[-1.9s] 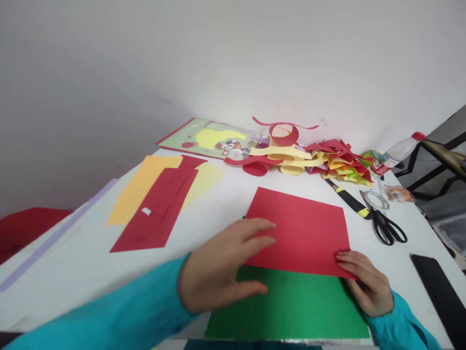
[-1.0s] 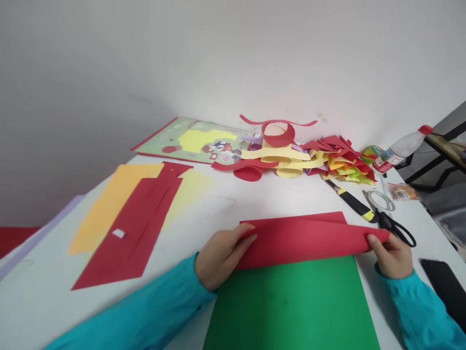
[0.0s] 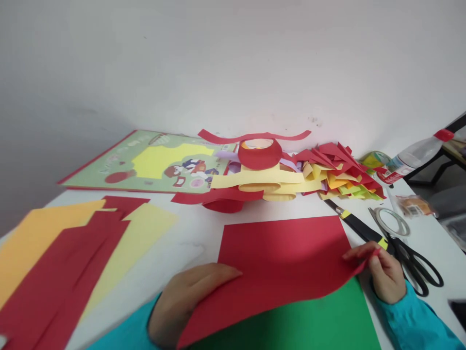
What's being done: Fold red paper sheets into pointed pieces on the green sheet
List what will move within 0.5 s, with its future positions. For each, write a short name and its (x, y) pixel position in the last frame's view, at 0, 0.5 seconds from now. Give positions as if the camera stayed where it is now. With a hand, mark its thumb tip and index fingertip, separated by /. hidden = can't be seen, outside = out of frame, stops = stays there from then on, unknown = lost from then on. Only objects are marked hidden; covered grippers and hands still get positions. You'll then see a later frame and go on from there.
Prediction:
red paper sheet: (284, 267) (287, 258)
left hand: (224, 304)/(241, 276) (229, 263)/(239, 258)
right hand: (372, 260)/(357, 262) (352, 248)/(351, 250)

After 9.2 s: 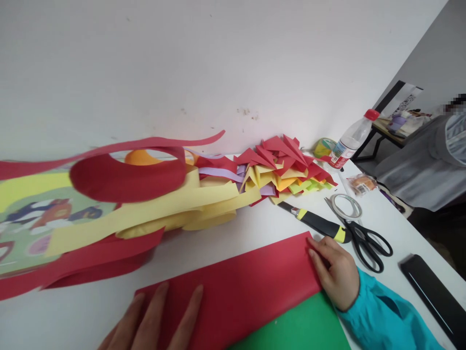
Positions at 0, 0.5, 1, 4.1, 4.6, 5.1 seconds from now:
red paper sheet: (237, 297) (236, 296) (243, 296) (252, 292) (251, 293) (260, 280)
right hand: (313, 250)/(304, 241) (313, 250)/(304, 243) (307, 259)/(307, 244) unknown

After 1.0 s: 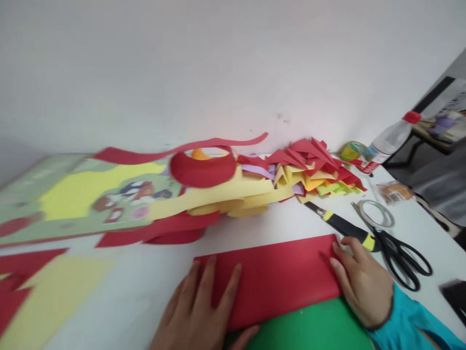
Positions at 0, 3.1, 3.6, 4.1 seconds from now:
red paper sheet: (271, 281) (279, 279) (279, 280) (285, 271)
left hand: (250, 325)/(242, 268) (266, 327)/(243, 265) stops

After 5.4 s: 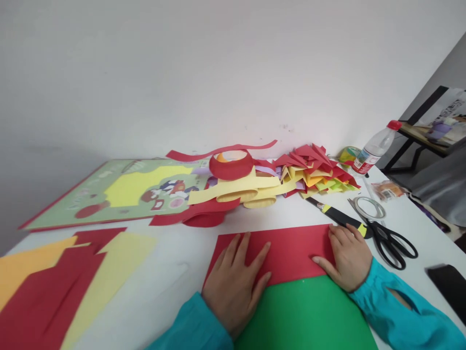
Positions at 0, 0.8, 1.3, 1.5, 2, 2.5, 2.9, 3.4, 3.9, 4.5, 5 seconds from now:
left hand: (264, 271)/(266, 243) (267, 275)/(271, 244) (274, 277)/(271, 244) (280, 279)/(272, 244) (280, 278)/(272, 244) (265, 280)/(267, 246) (248, 286)/(260, 256) (225, 288)/(242, 265) (208, 285)/(228, 265) (300, 319)/(302, 274) (303, 332)/(300, 276)
right hand: (313, 255)/(326, 233) (300, 265)/(309, 230) (301, 266)/(311, 231) (298, 271)/(311, 231) (295, 269)/(311, 230) (313, 267)/(314, 234) (327, 265)/(319, 236) (331, 265)/(323, 233) (332, 263)/(323, 233) (332, 264)/(315, 237) (292, 305)/(296, 275)

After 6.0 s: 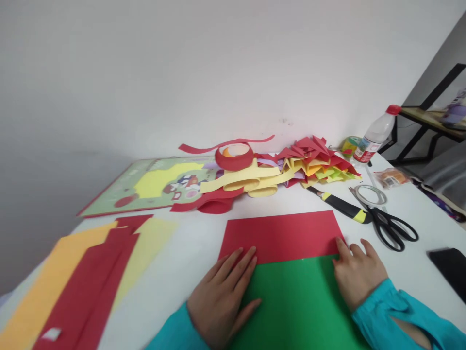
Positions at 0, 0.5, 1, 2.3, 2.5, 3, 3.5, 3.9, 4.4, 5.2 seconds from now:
left hand: (260, 298)/(259, 258) (231, 295)/(229, 264) (229, 291)/(228, 263) (267, 304)/(268, 261) (248, 297)/(248, 263) (233, 285)/(237, 265) (213, 272)/(225, 264) (265, 252)/(268, 248) (280, 251)/(280, 251) (250, 260)/(250, 256)
right hand: (332, 257)/(332, 261) (337, 253)/(337, 260) (345, 237)/(343, 243) (313, 247)/(321, 256) (329, 240)/(336, 252) (337, 235)/(343, 245) (334, 235)/(343, 245) (304, 245)/(303, 239) (294, 248)/(291, 245) (296, 250)/(290, 247)

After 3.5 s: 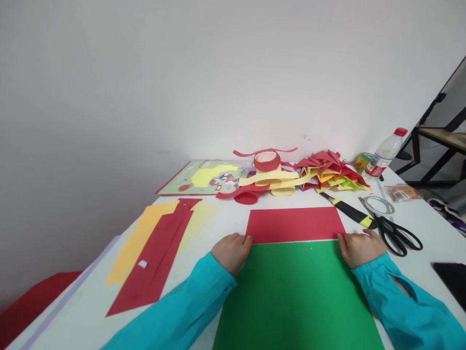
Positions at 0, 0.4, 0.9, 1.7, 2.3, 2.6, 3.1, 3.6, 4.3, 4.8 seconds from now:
red paper sheet: (295, 225) (294, 224) (293, 223) (298, 224) (297, 222) (289, 226) (274, 223) (268, 221) (271, 220) (292, 223)
left hand: (240, 245)/(248, 244) (280, 238)/(283, 237) (293, 238)/(292, 240) (269, 238)/(269, 238) (263, 239)/(265, 236) (296, 242)/(298, 238) (285, 236)/(288, 234) (277, 231)/(281, 228) (282, 233)/(285, 230) (300, 238)/(300, 236)
right hand: (340, 233)/(348, 244) (313, 237)/(312, 233) (304, 237)/(301, 236) (305, 238)/(301, 235) (308, 235)/(302, 233) (303, 242)/(297, 239) (312, 233)/(310, 230) (331, 222)/(326, 219) (322, 225)/(318, 214) (311, 238)/(302, 233)

